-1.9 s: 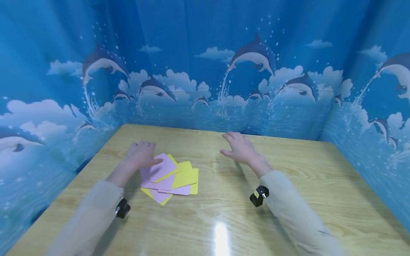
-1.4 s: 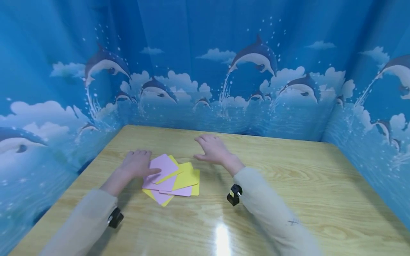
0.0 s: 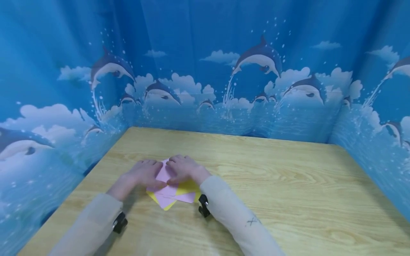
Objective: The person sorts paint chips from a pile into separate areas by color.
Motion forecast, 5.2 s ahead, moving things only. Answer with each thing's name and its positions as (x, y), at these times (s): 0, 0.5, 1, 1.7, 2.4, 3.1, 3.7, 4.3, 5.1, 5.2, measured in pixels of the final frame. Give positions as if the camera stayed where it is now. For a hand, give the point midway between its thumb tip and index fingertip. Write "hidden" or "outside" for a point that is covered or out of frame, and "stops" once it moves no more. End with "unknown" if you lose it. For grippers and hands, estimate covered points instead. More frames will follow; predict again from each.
pink paint chip: (165, 173) (166, 176) (168, 176) (174, 170) (190, 167) (214, 168) (235, 171) (249, 173) (252, 171) (253, 171)
left hand: (164, 175) (166, 176) (167, 176) (172, 174) (184, 170) (207, 171) (230, 173) (244, 175) (248, 173) (248, 173)
right hand: (166, 172) (168, 175) (170, 176) (178, 173) (195, 168) (219, 169) (239, 173) (251, 176) (255, 174) (255, 174)

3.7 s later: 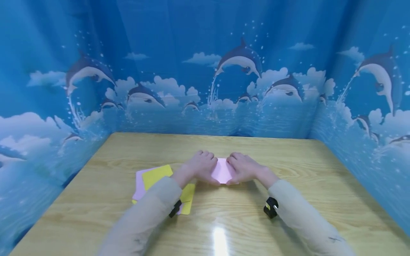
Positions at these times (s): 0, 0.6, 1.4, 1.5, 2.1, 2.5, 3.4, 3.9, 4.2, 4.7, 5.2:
pink paint chip: (222, 171) (236, 171) (239, 170) stops
left hand: (217, 173) (231, 175) (234, 172) (234, 172) (223, 161) (206, 159) (169, 165) (158, 176) (156, 181) stops
right hand: (226, 172) (238, 175) (242, 173) (242, 172) (234, 165) (223, 160) (186, 164) (172, 169) (166, 174) (162, 179) (162, 181)

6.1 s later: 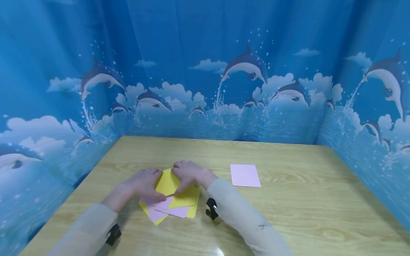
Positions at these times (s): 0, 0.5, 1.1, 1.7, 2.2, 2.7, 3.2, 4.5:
yellow paint chip: (168, 183) (181, 178) (201, 180) (223, 184) (236, 192) (247, 201) (248, 202) (245, 199)
left hand: (164, 184) (175, 179) (195, 183) (215, 187) (228, 195) (237, 206) (239, 207) (235, 200)
right hand: (172, 182) (186, 178) (207, 182) (227, 187) (241, 194) (251, 204) (252, 205) (248, 197)

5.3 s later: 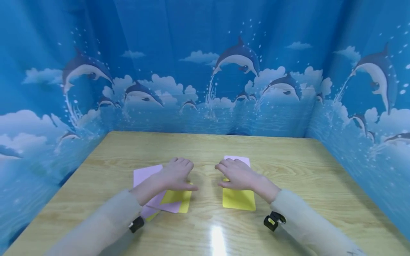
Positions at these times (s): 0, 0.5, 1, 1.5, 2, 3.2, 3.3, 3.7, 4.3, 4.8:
pink paint chip: (156, 199) (156, 199) (156, 199) (156, 199) (152, 193) (155, 188) (155, 188) (163, 184) (179, 180) (196, 176)
left hand: (194, 179) (168, 180) (153, 187) (151, 189) (153, 190) (153, 185) (155, 185) (161, 182) (173, 180) (188, 178)
right hand: (216, 176) (199, 171) (179, 179) (161, 191) (157, 194) (158, 189) (160, 187) (170, 184) (185, 178) (201, 178)

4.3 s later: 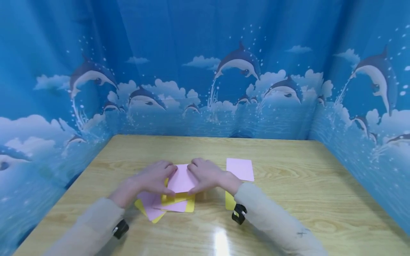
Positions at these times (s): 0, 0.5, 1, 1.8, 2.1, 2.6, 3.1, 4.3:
pink paint chip: (182, 178) (197, 176) (212, 174) (230, 167) (235, 166) stops
left hand: (176, 181) (191, 180) (203, 179) (223, 171) (229, 170) (233, 168) (235, 169) (230, 164)
right hand: (188, 180) (203, 180) (219, 177) (236, 170) (240, 169) (243, 168) (243, 169) (240, 167)

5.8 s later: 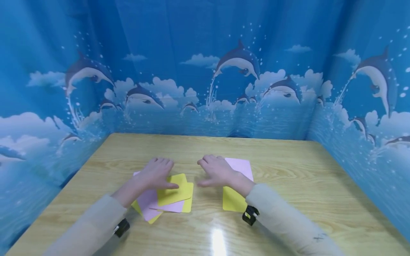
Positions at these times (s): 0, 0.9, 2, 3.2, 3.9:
yellow paint chip: (172, 191) (175, 191) (175, 190) (180, 188) (206, 188)
left hand: (174, 177) (169, 195) (169, 193) (171, 194) (197, 189)
right hand: (197, 174) (179, 188) (175, 190) (186, 186) (211, 188)

